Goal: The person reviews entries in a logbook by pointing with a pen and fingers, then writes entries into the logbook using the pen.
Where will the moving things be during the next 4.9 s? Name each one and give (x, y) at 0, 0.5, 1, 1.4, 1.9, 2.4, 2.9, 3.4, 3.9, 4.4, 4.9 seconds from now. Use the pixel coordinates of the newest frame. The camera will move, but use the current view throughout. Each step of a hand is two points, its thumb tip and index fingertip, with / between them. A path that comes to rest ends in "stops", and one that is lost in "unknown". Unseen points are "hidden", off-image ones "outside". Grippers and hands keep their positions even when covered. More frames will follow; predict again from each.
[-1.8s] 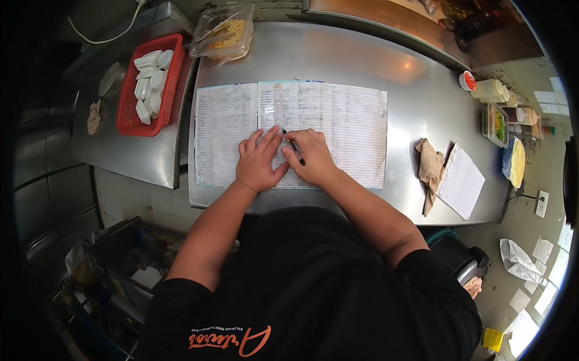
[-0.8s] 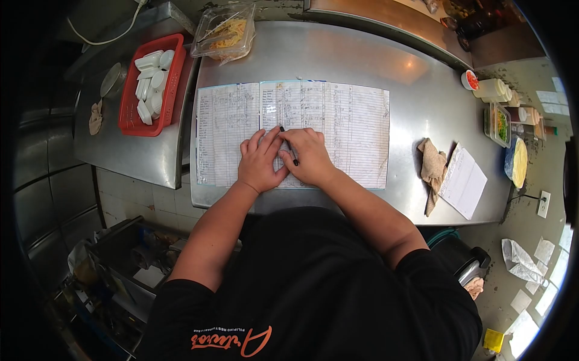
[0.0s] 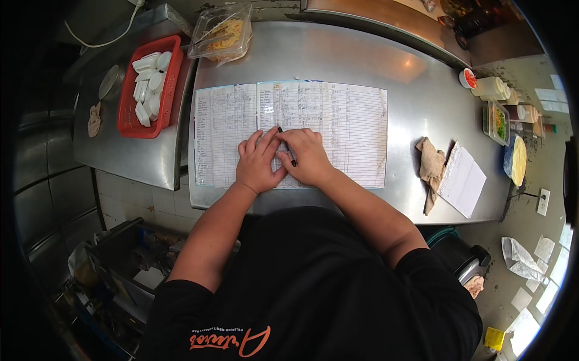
black pen: (288, 147) (315, 145) (330, 148) (333, 148) (298, 149) (319, 147) (356, 149) (368, 129) stops
right hand: (283, 155)/(280, 137) (307, 153)/(309, 134) (323, 155)/(326, 136) (325, 155)/(330, 137) (294, 158)/(292, 138) (313, 157)/(314, 136) (346, 144)/(351, 134) (351, 118)/(356, 124) (354, 119)/(360, 127) stops

